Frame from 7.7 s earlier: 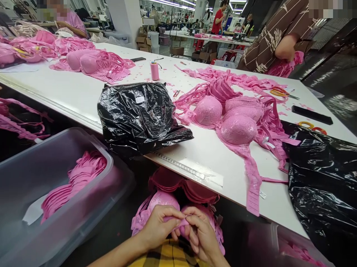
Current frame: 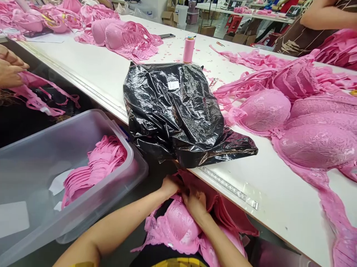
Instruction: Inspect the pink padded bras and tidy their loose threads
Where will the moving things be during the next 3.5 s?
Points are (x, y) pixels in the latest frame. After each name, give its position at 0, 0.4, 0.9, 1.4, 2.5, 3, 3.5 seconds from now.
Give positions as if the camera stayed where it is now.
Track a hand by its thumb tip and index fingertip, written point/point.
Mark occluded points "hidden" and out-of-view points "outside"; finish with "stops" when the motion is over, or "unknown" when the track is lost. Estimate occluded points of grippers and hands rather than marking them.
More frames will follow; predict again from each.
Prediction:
right hand: (186, 192)/(185, 190) (189, 191)/(187, 188) (192, 192)/(190, 193) (193, 193)/(189, 193) (202, 208)/(194, 204) (195, 196)/(194, 195) (195, 192)/(192, 192)

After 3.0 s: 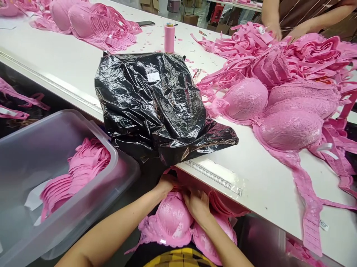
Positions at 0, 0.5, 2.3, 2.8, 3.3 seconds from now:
right hand: (186, 190)/(186, 188) (187, 186)/(183, 186) (188, 194)/(187, 192) (190, 194)/(188, 194) (191, 195)/(188, 196)

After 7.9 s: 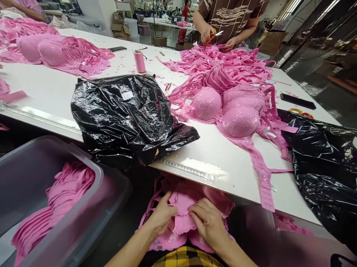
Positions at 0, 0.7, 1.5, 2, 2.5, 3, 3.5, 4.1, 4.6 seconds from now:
pink lace padded bra: (183, 215) (181, 219) (180, 222) (179, 223) (179, 222) (181, 222) (190, 219) (187, 222) (183, 220)
right hand: (193, 210)/(188, 214) (185, 207)/(183, 210) (183, 205)/(183, 212) (185, 203)/(185, 211) (185, 203)/(184, 211) (190, 204)/(186, 208) (203, 196)/(199, 195) (196, 201)/(193, 202) (190, 213)/(186, 213)

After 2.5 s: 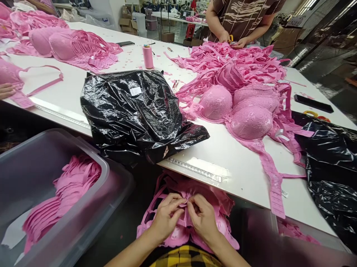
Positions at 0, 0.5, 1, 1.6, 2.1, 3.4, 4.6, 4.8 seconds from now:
pink lace padded bra: (183, 221) (185, 220) (193, 218) (191, 221) (186, 219) (186, 216) (193, 223) (192, 220)
left hand: (181, 207)/(187, 203) (191, 203)/(191, 203) (184, 206)/(187, 211) (183, 205)/(185, 207) (181, 206)/(183, 206) (184, 218)/(183, 216) (188, 222)/(189, 206) (185, 219)/(186, 201)
right hand: (189, 202)/(188, 210) (194, 204)/(190, 207) (207, 196)/(203, 195) (201, 201)/(197, 201) (195, 212)/(191, 212) (187, 218)/(187, 229) (206, 209)/(202, 212) (206, 206)/(202, 207)

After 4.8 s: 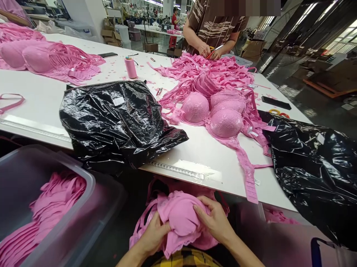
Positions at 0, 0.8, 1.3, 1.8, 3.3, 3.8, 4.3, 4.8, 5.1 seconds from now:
left hand: (173, 221)/(175, 204) (170, 219)/(172, 209) (172, 229)/(167, 208) unknown
right hand: (193, 205)/(190, 207) (195, 213)/(190, 212) (196, 211)/(194, 217) (197, 209)/(194, 211) (193, 216)/(187, 216) (186, 234)/(173, 231) (199, 205)/(197, 206) (199, 203)/(197, 206) (200, 202)/(198, 205)

